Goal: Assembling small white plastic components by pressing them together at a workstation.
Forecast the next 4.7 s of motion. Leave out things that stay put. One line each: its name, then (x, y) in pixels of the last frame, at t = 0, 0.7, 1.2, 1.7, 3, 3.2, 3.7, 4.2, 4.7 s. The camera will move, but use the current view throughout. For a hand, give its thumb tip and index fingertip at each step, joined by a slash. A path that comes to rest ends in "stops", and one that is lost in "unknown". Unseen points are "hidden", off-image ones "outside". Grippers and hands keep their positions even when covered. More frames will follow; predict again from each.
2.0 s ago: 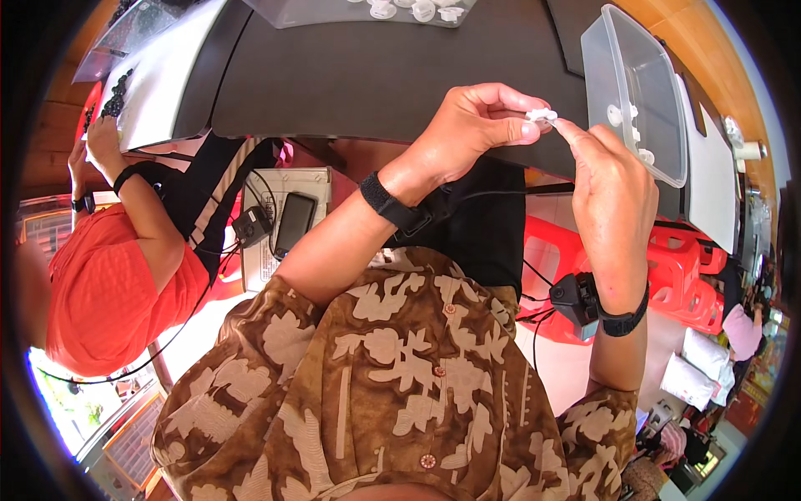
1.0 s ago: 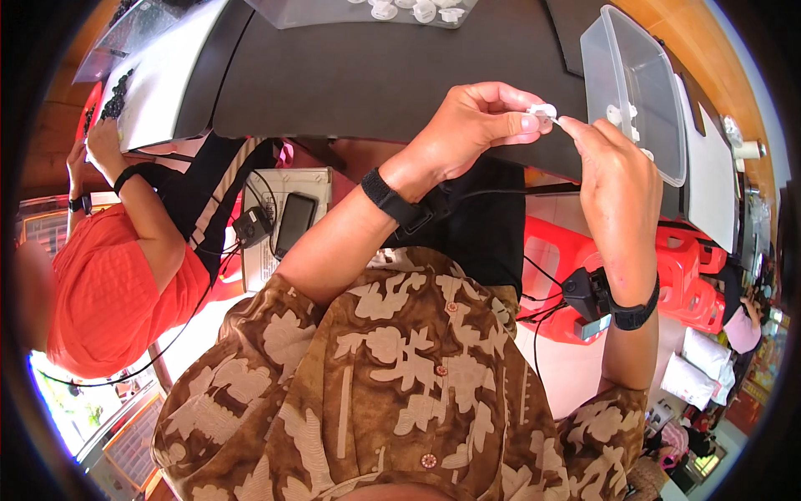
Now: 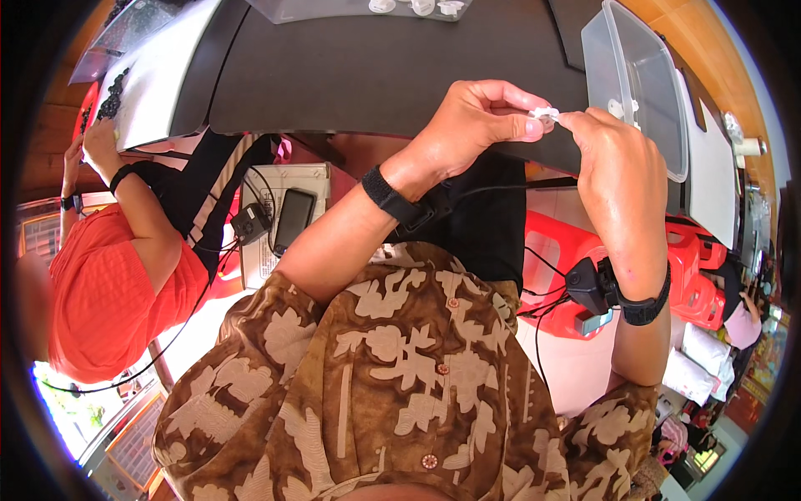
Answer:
thin metal hand tool: (557, 119) (566, 118) (563, 120) (563, 120) (563, 119) (563, 120) (556, 115) (558, 118) (582, 122)
right hand: (593, 141)/(578, 122) (599, 145)/(585, 125) (597, 147)/(583, 124) (590, 151)/(587, 131) (585, 134)/(570, 128) (582, 133)/(569, 130) (579, 132)/(564, 119) (580, 133)/(574, 128) (591, 140)/(585, 123)

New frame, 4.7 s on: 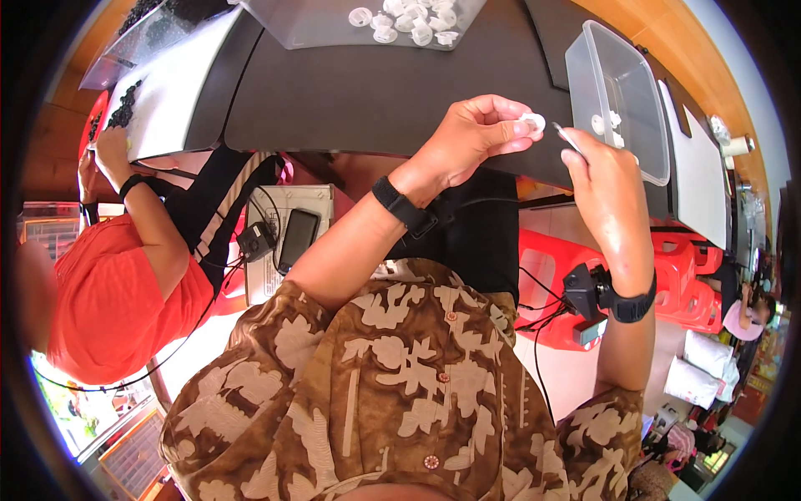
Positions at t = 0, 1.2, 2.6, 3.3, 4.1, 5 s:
thin metal hand tool: (566, 138) (578, 135) (540, 133) (536, 135) (534, 133) (532, 140)
left hand: (524, 126)/(530, 114) (539, 140)/(547, 122) (519, 125)/(524, 106) (522, 133)/(524, 113) (519, 129)/(522, 109) (520, 125)/(523, 106)
right hand: (575, 153)/(569, 139) (556, 137)/(554, 131) (556, 152)/(546, 137) (551, 150)/(544, 141) (552, 151)/(544, 142) (549, 158)/(541, 147)

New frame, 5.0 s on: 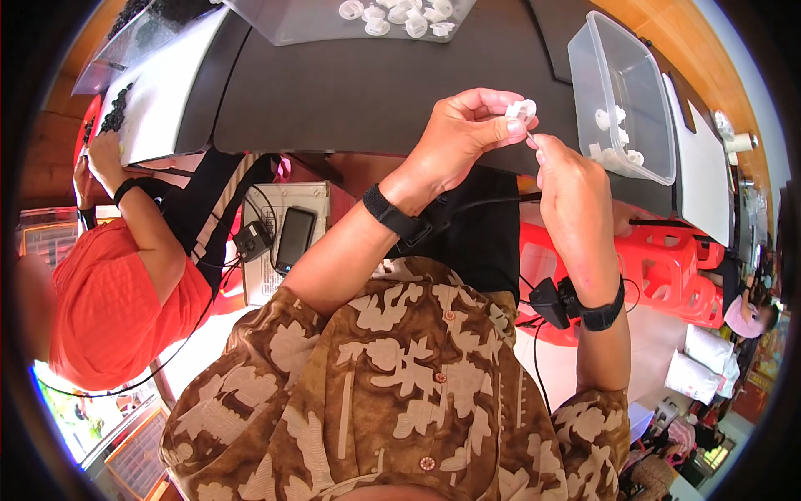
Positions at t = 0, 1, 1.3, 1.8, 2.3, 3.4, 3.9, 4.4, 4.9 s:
small round white plastic component: (521, 110) (522, 115) (522, 116) (523, 119) (523, 117) (517, 106) (538, 139) (530, 132) (498, 103)
thin metal hand tool: (531, 137) (534, 133) (533, 134) (532, 138) (536, 133) (553, 121) (571, 151) (584, 166) (627, 170)
left hand: (518, 122)/(521, 101) (520, 132)/(523, 107) (520, 132)/(523, 107) (521, 135)/(525, 110) (522, 132)/(524, 108) (509, 113)/(515, 98) (525, 139)/(537, 132) (516, 128)/(528, 121) (484, 103)/(494, 94)
right hand: (548, 156)/(541, 144) (547, 152)/(538, 144) (546, 153)/(537, 145) (547, 155)/(542, 152) (548, 150)/(541, 146) (552, 139)/(550, 129) (546, 150)/(552, 134) (559, 153)/(574, 135) (603, 158)/(624, 152)

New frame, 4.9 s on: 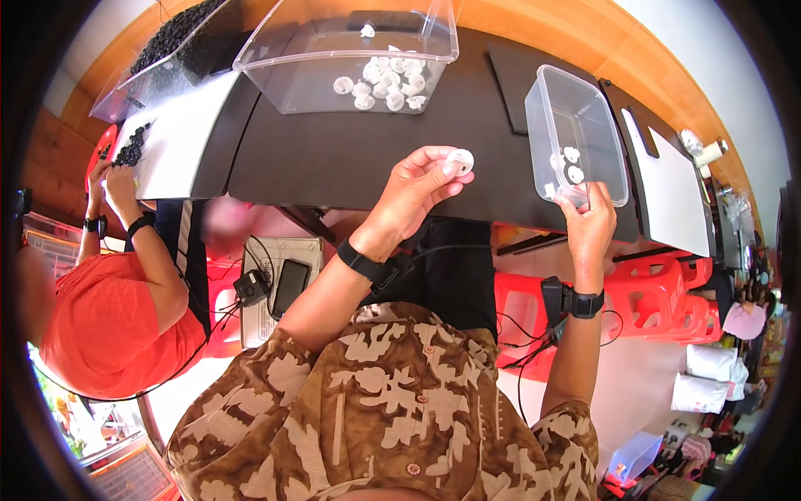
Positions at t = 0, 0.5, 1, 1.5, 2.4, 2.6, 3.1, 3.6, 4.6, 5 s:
small round white plastic component: (461, 162) (454, 162) (452, 163) (453, 167) (455, 173) (464, 174) (494, 189) (502, 196) (486, 167) (483, 162)
thin metal hand tool: (584, 204) hidden hidden hidden (584, 209) (590, 209) (559, 213) (549, 209) (514, 193) (496, 182)
small clear rectangular plastic container: (576, 138) (614, 135) (685, 133) (670, 117) (552, 134) stops
left hand: (448, 163)/(457, 155) (443, 162)/(453, 155) (440, 163)/(450, 154) (439, 169)/(448, 158) (442, 176)/(451, 163) (451, 177)/(459, 164) (484, 195)/(491, 178) (490, 207)/(496, 187) (481, 182)/(483, 157) (479, 175)/(480, 152)
right hand: (561, 198)/(580, 189) (608, 210)/(631, 206) (690, 197)/(700, 196) (679, 178)/(690, 178) (560, 210)/(575, 202) (563, 215)/(577, 186) (519, 208)/(523, 184) (517, 191)/(507, 188) (514, 207)/(498, 201) (504, 195)/(491, 191)

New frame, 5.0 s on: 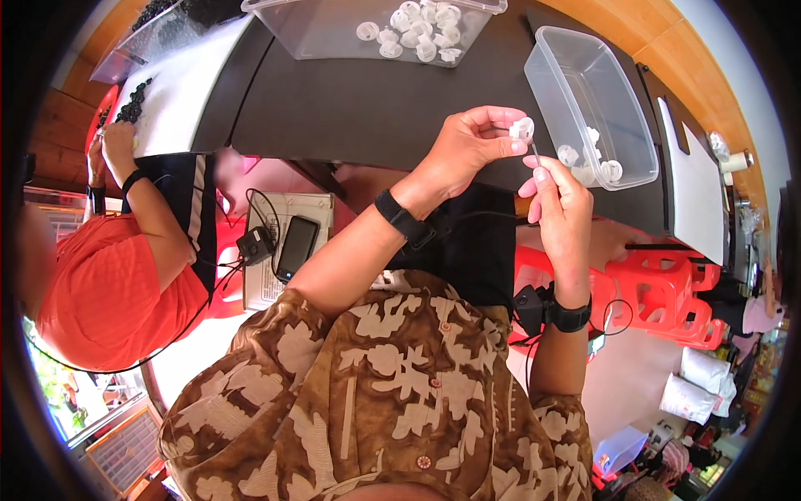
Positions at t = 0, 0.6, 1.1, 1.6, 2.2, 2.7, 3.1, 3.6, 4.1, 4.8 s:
right hand: (543, 168)/(529, 161) (540, 164)/(535, 156) (539, 163)/(535, 154) (541, 164)/(539, 151) (543, 167)/(540, 152) (546, 167)/(541, 153) (543, 167)/(540, 153) (546, 167)/(542, 154) (548, 165)/(543, 151) (549, 164)/(546, 161)

